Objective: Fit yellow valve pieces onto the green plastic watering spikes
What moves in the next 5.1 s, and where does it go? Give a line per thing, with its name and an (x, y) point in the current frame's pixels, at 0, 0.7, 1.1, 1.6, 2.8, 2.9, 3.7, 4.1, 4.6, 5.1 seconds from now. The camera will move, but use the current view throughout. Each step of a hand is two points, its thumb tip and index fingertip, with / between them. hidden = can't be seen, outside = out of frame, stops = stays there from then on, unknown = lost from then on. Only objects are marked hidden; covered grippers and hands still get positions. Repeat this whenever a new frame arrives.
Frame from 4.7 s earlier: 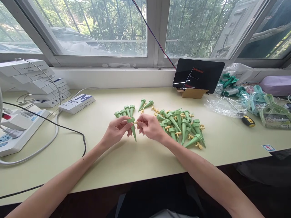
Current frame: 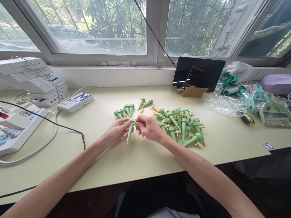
left hand: (135, 121)/(134, 126) (135, 122)/(135, 124) (136, 122)/(134, 125) (134, 119)/(134, 120) (134, 124)/(133, 124) (134, 123)/(133, 123) (130, 119)/(129, 122) stops
right hand: (135, 123)/(138, 128) (132, 124)/(137, 129) (132, 124)/(137, 129) (134, 124)/(137, 128) (137, 121)/(136, 123) (137, 122)/(135, 123) (131, 133)/(129, 136) (131, 133)/(129, 136) (135, 126)/(134, 130) (152, 115)/(151, 118)

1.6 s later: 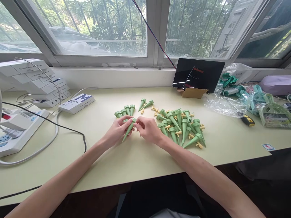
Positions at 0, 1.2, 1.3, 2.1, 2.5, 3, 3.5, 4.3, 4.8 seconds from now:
green plastic watering spike: (130, 128) (134, 133) stops
left hand: (135, 120)/(135, 121) (135, 124)/(134, 124) (135, 124)/(134, 124) (131, 120)/(129, 123) (131, 120)/(130, 123) (130, 120)/(130, 124) (129, 120)/(130, 123) (131, 121)/(131, 124) (132, 121)/(132, 125)
right hand: (134, 124)/(137, 129) (138, 122)/(137, 124) (138, 122)/(136, 124) (132, 134)/(130, 136) (132, 134)/(130, 137) (136, 127)/(135, 130) (153, 116)/(152, 119) (155, 121)/(154, 123) (152, 120)/(151, 120)

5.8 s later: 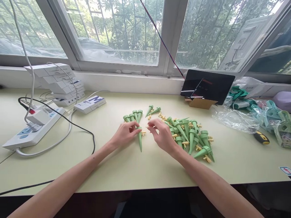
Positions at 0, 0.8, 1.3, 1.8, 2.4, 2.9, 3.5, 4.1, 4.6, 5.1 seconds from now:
yellow plastic valve: (143, 133) (143, 127) (144, 128) stops
left hand: (142, 129)/(139, 130) (141, 124)/(139, 122) (142, 125)/(140, 124) stops

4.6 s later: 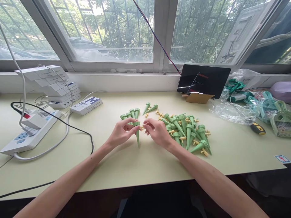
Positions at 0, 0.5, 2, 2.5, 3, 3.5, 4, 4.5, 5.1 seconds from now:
right hand: (144, 125)/(144, 127) (143, 127)/(142, 128) (144, 126)/(147, 134) (144, 128)/(144, 129) (143, 126)/(147, 133) (143, 128)/(143, 129) (143, 128)/(145, 131) (144, 127)/(147, 133) (143, 127)/(144, 130)

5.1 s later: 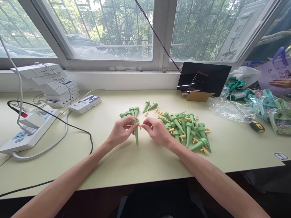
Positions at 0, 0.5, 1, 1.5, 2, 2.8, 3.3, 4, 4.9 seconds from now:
left hand: (140, 124)/(139, 124) (141, 128)/(139, 123) stops
right hand: (142, 125)/(143, 128) (143, 126)/(144, 129) (144, 125)/(148, 132) (143, 126)/(143, 127) (143, 125)/(145, 131) (144, 126)/(144, 128) (144, 124)/(143, 128) (144, 124)/(146, 130) (144, 123)/(146, 130)

